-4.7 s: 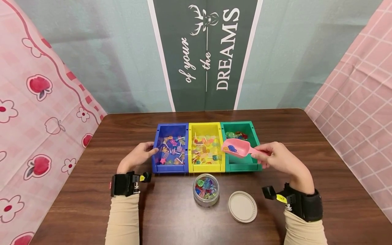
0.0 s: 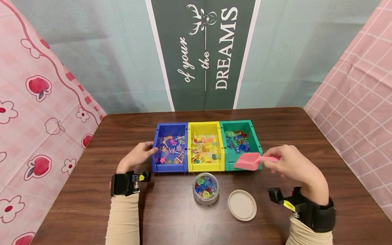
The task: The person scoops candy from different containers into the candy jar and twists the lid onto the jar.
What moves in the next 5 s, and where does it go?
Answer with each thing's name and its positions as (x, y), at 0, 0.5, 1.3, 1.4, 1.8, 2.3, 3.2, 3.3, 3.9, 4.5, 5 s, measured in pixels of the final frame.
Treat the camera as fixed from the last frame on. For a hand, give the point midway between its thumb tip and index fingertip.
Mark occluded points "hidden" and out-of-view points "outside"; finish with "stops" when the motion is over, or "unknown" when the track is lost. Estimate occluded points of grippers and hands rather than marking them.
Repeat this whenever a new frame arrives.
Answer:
pink plastic scoop: (252, 161) (249, 159) (246, 157) (246, 157) (247, 156) (246, 153) (246, 151) (246, 150) (245, 147) (245, 146) (242, 143)
scoopful of blue and purple lollipops: hidden hidden hidden hidden hidden hidden (242, 145) (242, 145) (240, 143) (240, 141) (237, 137)
right hand: (268, 165) (263, 163) (262, 160) (262, 159) (263, 159) (259, 159) (256, 162) (256, 161) (252, 160) (254, 158) (251, 154)

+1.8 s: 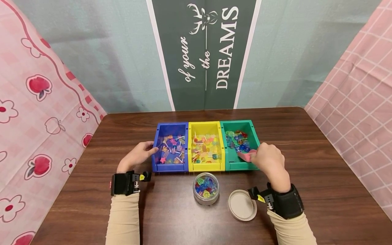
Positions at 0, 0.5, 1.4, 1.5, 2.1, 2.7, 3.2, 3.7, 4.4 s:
pink plastic scoop: (247, 156) (247, 153) (247, 151) (247, 150) (245, 147) (246, 146) (243, 143) (244, 139) (245, 139)
scoopful of blue and purple lollipops: hidden hidden (242, 145) (242, 145) (241, 143) (241, 141) (237, 137) (239, 135) (239, 134)
right hand: (263, 159) (260, 159) (257, 162) (256, 161) (253, 160) (255, 158) (252, 154) (254, 148) (255, 149)

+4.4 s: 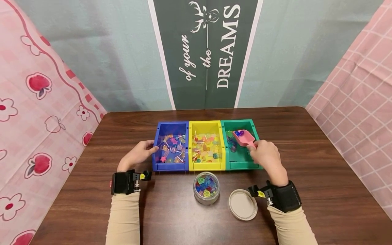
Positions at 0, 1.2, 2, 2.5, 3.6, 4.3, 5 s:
pink plastic scoop: (246, 139) (246, 141) (241, 151) (235, 164) (228, 176) (226, 176) (230, 174)
scoopful of blue and purple lollipops: (239, 133) (236, 138) (228, 148) (221, 164) (217, 180) (207, 186) (207, 186)
right hand: (255, 148) (261, 151) (258, 159) (253, 170) (246, 181) (242, 177) (246, 176)

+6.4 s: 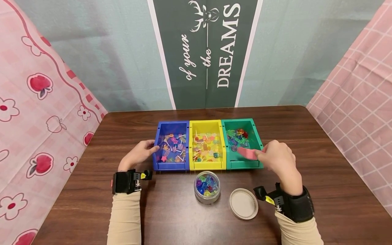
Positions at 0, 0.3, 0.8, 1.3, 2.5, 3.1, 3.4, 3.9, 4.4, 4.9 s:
pink plastic scoop: (249, 154) (247, 155) (248, 154) (245, 150) (246, 146) (245, 142) (245, 143) (245, 142) (242, 142) (243, 140)
left hand: (161, 145) (161, 146) (161, 146) (161, 146) (161, 145) (161, 146) (161, 145) (189, 146) (211, 175) (210, 185)
right hand: (266, 159) (263, 158) (259, 153) (255, 151) (255, 155) (253, 151) (255, 151) (257, 151) (254, 151) (255, 147)

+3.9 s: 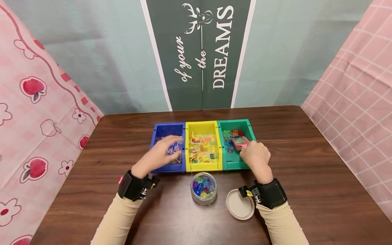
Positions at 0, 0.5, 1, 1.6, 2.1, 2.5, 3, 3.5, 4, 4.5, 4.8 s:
pink plastic scoop: (241, 143) (238, 142) (239, 140) (240, 138) (240, 142) (237, 153) (232, 169) stops
scoopful of pale green candies: (239, 141) (235, 139) (235, 137) (235, 135) (233, 139) (227, 152) (221, 172) (220, 175) (217, 177) (210, 182) (210, 182)
left hand: (185, 147) (206, 176) (206, 186) (208, 185) stops
right hand: (253, 151) (250, 151) (250, 147) (252, 147) (256, 150) (254, 160) (249, 174) stops

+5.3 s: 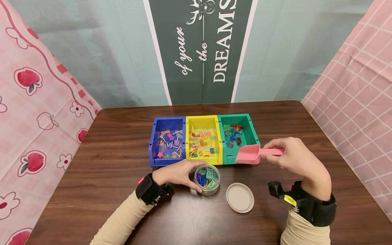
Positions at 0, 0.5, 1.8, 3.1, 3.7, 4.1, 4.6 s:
pink plastic scoop: (252, 154) (251, 146) (242, 147) (235, 140) (235, 140) (236, 138) (240, 134)
scoopful of light blue and purple candies: hidden hidden hidden (229, 138) (230, 138) (230, 135) (232, 131)
right hand: (268, 157) (264, 146) (254, 150) (245, 149) (246, 150) (248, 144) (252, 141)

